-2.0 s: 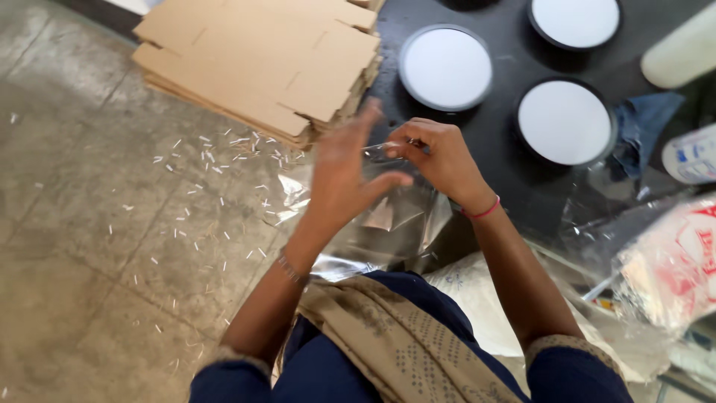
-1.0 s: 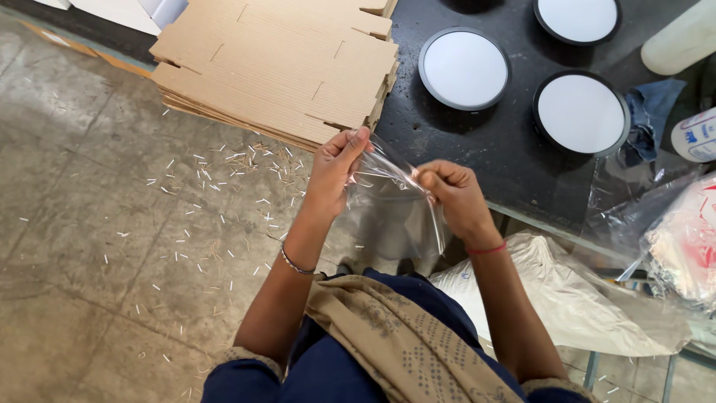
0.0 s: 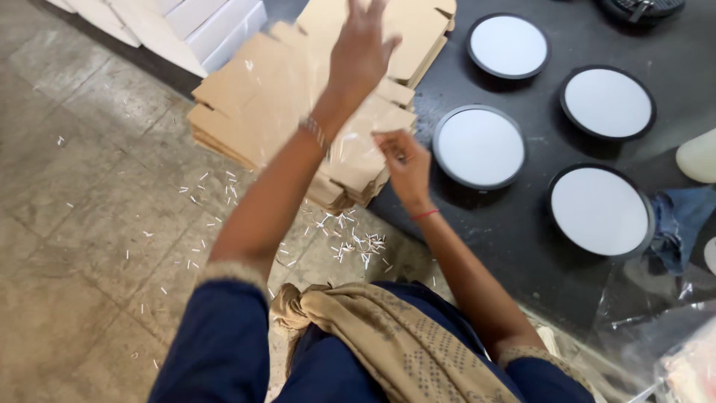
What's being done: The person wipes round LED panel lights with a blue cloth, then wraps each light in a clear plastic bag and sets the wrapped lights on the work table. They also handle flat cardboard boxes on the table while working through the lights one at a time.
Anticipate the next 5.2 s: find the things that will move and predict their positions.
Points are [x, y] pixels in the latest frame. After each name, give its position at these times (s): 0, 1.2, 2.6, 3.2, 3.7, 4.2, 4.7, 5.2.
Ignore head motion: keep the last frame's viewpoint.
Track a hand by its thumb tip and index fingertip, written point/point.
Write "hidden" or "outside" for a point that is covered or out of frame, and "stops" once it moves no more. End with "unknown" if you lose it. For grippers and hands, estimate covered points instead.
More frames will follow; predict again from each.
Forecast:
round LED panel light with black rim: [479, 147] [484, 137] [394, 140] [365, 113] [332, 97] [320, 93] [357, 101] [438, 194]
clear plastic bag: [313, 118] [330, 91] [351, 79] [334, 85] [327, 92] [325, 96] [363, 64] [445, 177]
left hand: [406, 45]/[376, 10] [376, 116]/[385, 103] [345, 136]/[353, 109] [344, 149]/[343, 130] [339, 160]/[344, 146] [339, 142]/[356, 115] [328, 46]/[333, 54] [442, 117]/[445, 136]
right hand: [378, 141]/[378, 140] [464, 179]/[472, 152] [436, 147]/[432, 117] [408, 121]/[416, 109] [372, 101]/[372, 91] [373, 105]/[373, 101] [443, 84]/[434, 81] [479, 168]/[468, 163]

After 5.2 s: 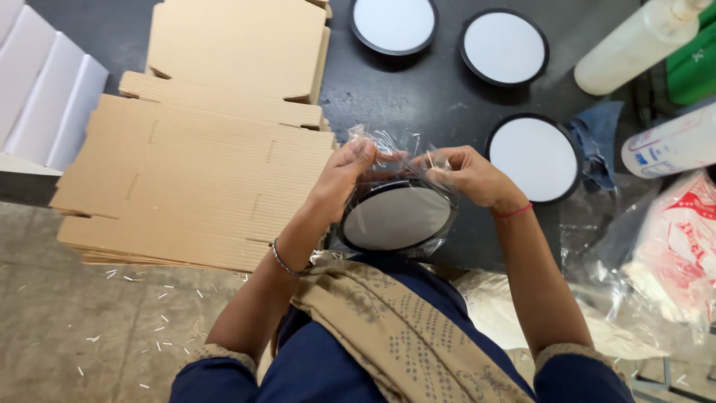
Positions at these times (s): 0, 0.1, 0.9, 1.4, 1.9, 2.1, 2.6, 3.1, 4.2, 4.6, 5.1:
round LED panel light with black rim: [396, 215] [402, 215] [399, 218] [399, 216] [410, 220] [416, 220] [403, 221] [425, 222] [425, 107] stops
clear plastic bag: [396, 196] [402, 196] [401, 203] [399, 198] [414, 204] [421, 205] [411, 205] [434, 212] [422, 111] stops
clear plastic bag: hidden hidden hidden hidden hidden hidden hidden hidden hidden [609, 297] [571, 247]
left hand: [370, 139]/[381, 155] [382, 142]/[389, 148] [413, 152]/[412, 143] [390, 171]/[387, 160] [420, 178]/[423, 161] [408, 187]/[421, 180] [415, 182]/[418, 166] [422, 206]/[421, 184] [461, 218]/[460, 178] [522, 254]/[536, 214] [530, 218]/[568, 192]
right hand: [426, 174]/[412, 168] [432, 180]/[417, 171] [417, 189]/[404, 175] [411, 181]/[411, 182] [416, 183]/[411, 179] [421, 182]/[416, 180] [424, 185]/[414, 183] [426, 190]/[415, 181] [537, 210]/[551, 203] [593, 304]/[613, 311] [564, 224]/[571, 216]

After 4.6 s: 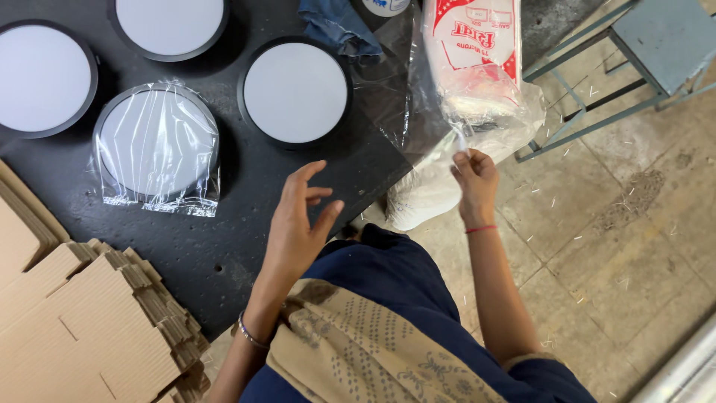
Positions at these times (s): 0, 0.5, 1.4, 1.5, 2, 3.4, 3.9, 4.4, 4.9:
clear plastic bag: [460, 137] [334, 198] [208, 270] [208, 274] [161, 307] outside outside [55, 374] outside
left hand: [342, 203]/[321, 160] [292, 196]/[281, 160] [98, 275]/[104, 267] [95, 279]/[112, 270] outside/[5, 346] outside outside [166, 396]/[88, 388] [71, 398]/[33, 402]
right hand: [455, 153]/[471, 144] [309, 187]/[309, 172] [178, 177]/[177, 179] [186, 185]/[184, 185] [145, 147]/[167, 183] [74, 346]/[47, 351] [159, 373]/[131, 391] [52, 393]/outside [132, 296]/[106, 316]

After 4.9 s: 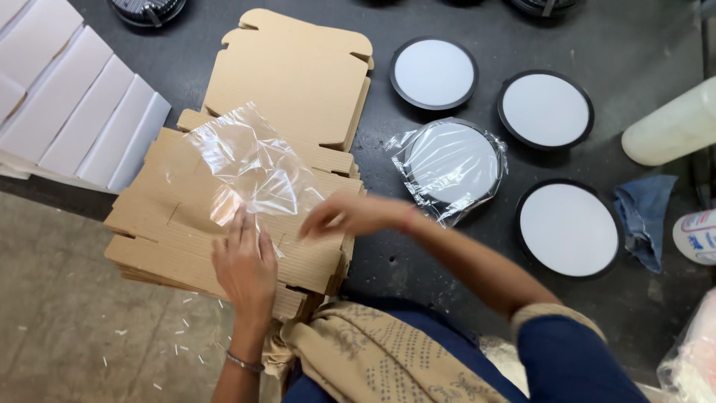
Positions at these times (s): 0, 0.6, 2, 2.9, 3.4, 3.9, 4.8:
round LED panel light with black rim: [434, 73] [437, 55] [349, 224] [284, 206] [264, 202] [242, 206] [433, 288]
clear plastic bag: [255, 170] [246, 160] [291, 180] [264, 206] [264, 201] [253, 200] [433, 260]
left hand: [262, 234]/[252, 213] [274, 206]/[285, 177] [291, 238]/[288, 221] [305, 280]/[301, 269] [298, 299]/[280, 270] [293, 222]/[298, 207] [426, 203]/[426, 194]
right hand: [333, 216]/[311, 209] [456, 71]/[455, 72] [395, 191]/[380, 178] [334, 201]/[327, 186] [317, 189]/[322, 189] [328, 197]/[323, 193] [467, 246]/[447, 231]

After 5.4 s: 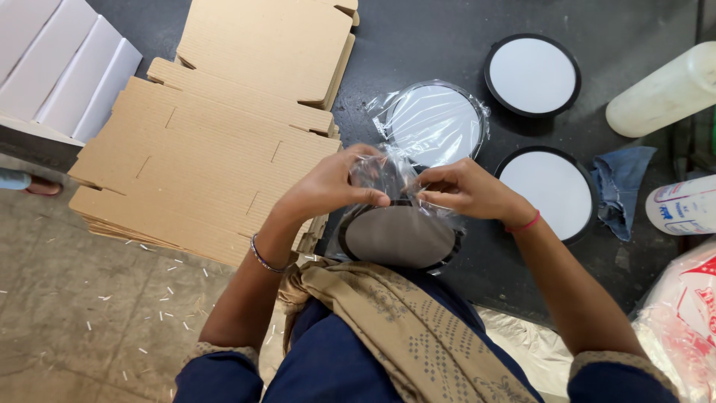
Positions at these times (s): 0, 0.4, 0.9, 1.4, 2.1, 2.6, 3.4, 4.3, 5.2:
round LED panel light with black rim: [399, 233] [404, 235] [403, 239] [405, 237] [464, 149] [436, 125] [409, 47] [437, 59] [437, 59]
clear plastic bag: [397, 210] [408, 221] [416, 226] [415, 226] [469, 132] [431, 120] [428, 43] [430, 51] [430, 51]
left hand: [394, 198]/[389, 160] [424, 178]/[412, 167] [421, 195]/[413, 173] [407, 199]/[415, 196] [356, 117]/[350, 99] [407, 148]/[397, 153] [394, 56]/[380, 63] [606, 378]/[617, 381] [637, 368]/[686, 363]
right hand: [422, 200]/[411, 190] [418, 196]/[410, 187] [420, 192]/[416, 190] [418, 190]/[421, 192] [492, 153]/[516, 135] [440, 172]/[438, 167] [575, 337]/[589, 332] [651, 355]/[667, 351] [681, 370]/[687, 367]

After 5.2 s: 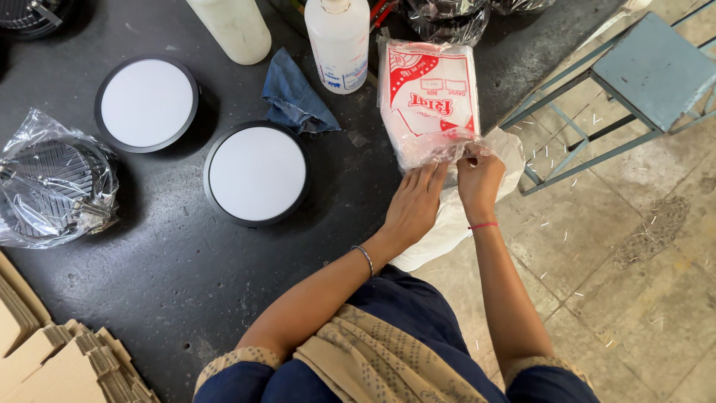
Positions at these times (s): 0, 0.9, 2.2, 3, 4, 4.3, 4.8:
clear plastic bag: [468, 153] [470, 151] [319, 200] [210, 243] [137, 311] [163, 320] [132, 320]
left hand: [437, 193]/[444, 160] [439, 192]/[447, 162] [219, 230]/[223, 218] [123, 268]/[108, 253] [13, 362]/[19, 368] [41, 350]/outside [66, 278]/[33, 266]
right hand: [462, 154]/[463, 147] [467, 149]/[469, 146] [320, 79]/[327, 75] [84, 182]/[96, 177] [145, 205]/[147, 213] [160, 258]/[154, 253] [90, 263]/[85, 256]

